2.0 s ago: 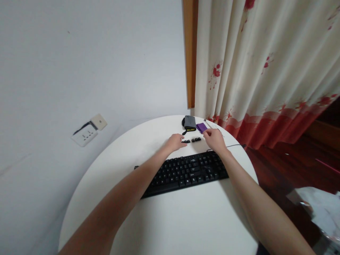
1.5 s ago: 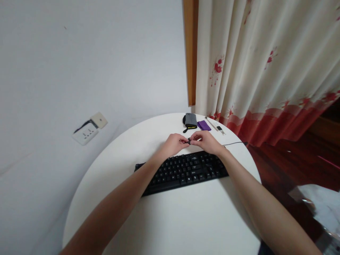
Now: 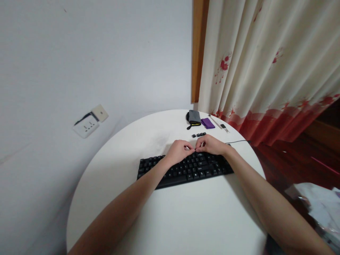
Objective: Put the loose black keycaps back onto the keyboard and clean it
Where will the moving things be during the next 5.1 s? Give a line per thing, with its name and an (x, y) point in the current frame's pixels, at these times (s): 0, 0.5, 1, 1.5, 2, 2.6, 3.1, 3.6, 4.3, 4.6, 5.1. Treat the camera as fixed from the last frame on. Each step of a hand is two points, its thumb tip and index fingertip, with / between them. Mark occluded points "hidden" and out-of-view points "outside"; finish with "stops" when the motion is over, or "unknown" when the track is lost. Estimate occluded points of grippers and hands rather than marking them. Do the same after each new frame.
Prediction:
black keycap: (194, 135) (194, 135) (194, 135) (194, 135) (194, 135) (196, 136) (200, 146) (202, 149) stops
black keycap: (198, 135) (198, 135) (198, 135) (198, 135) (198, 135) (201, 137) (204, 144) (205, 146) (202, 149) stops
left hand: (194, 151)/(194, 152) (195, 153)/(194, 153) (185, 155)/(195, 156) (187, 154)/(195, 154) (197, 138)/(195, 132) (205, 139)/(203, 137) (201, 149)/(202, 147) (203, 151)/(204, 151) (201, 151)/(203, 151) (201, 151)/(203, 151) (201, 152)/(204, 154)
right hand: (196, 151)/(197, 151) (196, 152)/(197, 152) (196, 151)/(197, 151) (198, 153)/(200, 155) (212, 126)/(210, 129) (201, 139)/(203, 138) (205, 144)/(204, 146) (205, 146)/(205, 147) (205, 150)/(202, 149) stops

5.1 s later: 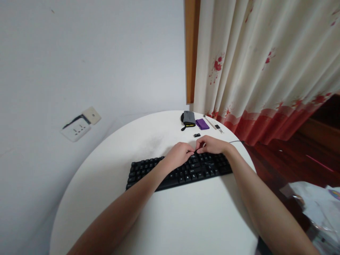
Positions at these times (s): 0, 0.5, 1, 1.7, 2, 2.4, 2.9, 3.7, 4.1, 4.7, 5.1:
black keycap: (195, 135) (195, 135) (195, 135) (198, 140) (201, 146) (202, 146) (203, 148) (204, 148) hidden hidden hidden
black keycap: (199, 135) (199, 135) (199, 135) (204, 137) (205, 134) (206, 134) (204, 133) (203, 133) (203, 134) (204, 138) (205, 146)
left hand: (194, 154)/(197, 156) (194, 155)/(195, 157) (198, 138)/(196, 131) (200, 141)/(199, 141) (201, 145)/(202, 146) (201, 146)/(203, 146) (202, 149)/(205, 150) (203, 148)/(206, 151) (203, 149)/(207, 153) (198, 141)/(202, 144) (200, 143)/(202, 148)
right hand: (198, 152)/(197, 152) (198, 152)/(200, 147) (207, 129)/(208, 133) (202, 140)/(205, 138) (204, 134)/(206, 135) (204, 133)/(206, 135) (203, 133)/(205, 135) (202, 133)/(204, 134) (201, 134)/(203, 135) (205, 139)/(203, 139) (207, 148)/(204, 148)

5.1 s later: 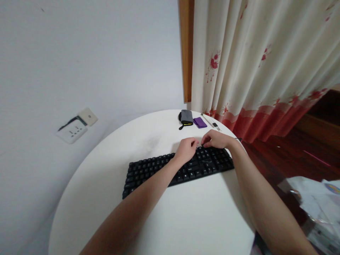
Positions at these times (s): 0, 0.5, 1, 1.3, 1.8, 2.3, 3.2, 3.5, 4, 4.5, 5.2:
black keyboard: (180, 169) (180, 169) (180, 169) (180, 169) (180, 169) (180, 169) (178, 169) (179, 169) (205, 149) (209, 152) (209, 152)
left hand: (198, 142)/(200, 146) (198, 142)/(200, 148) (198, 144)/(199, 149) (198, 143)/(199, 149) (200, 147)/(201, 143) (195, 134)/(199, 133) (128, 197)/(125, 174) (136, 193)/(136, 173) (171, 170)/(166, 152) (149, 178)/(145, 158) (154, 207)/(154, 185)
right hand: (205, 147)/(202, 146) (206, 148)/(203, 147) (204, 147)/(204, 147) (204, 148)/(204, 146) (202, 131)/(201, 132) (208, 124)/(205, 124) (221, 160)/(221, 150) (222, 170)/(224, 159) (240, 149)/(241, 142) (201, 163)/(200, 146) (166, 211)/(162, 189)

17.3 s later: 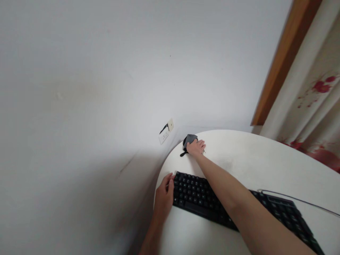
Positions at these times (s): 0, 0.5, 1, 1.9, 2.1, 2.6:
black keyboard: (234, 208) (234, 208) (219, 193) (203, 173) stops
left hand: (172, 179)/(173, 174) (180, 187)/(182, 178) (178, 177)/(177, 167) (212, 181)/(216, 179) (233, 197)/(239, 192) (264, 244)/(267, 213)
right hand: (189, 143)/(197, 140) (214, 151)/(215, 144) (257, 200)/(257, 182) (257, 154)/(250, 149) (248, 157)/(243, 148) (285, 212)/(280, 191)

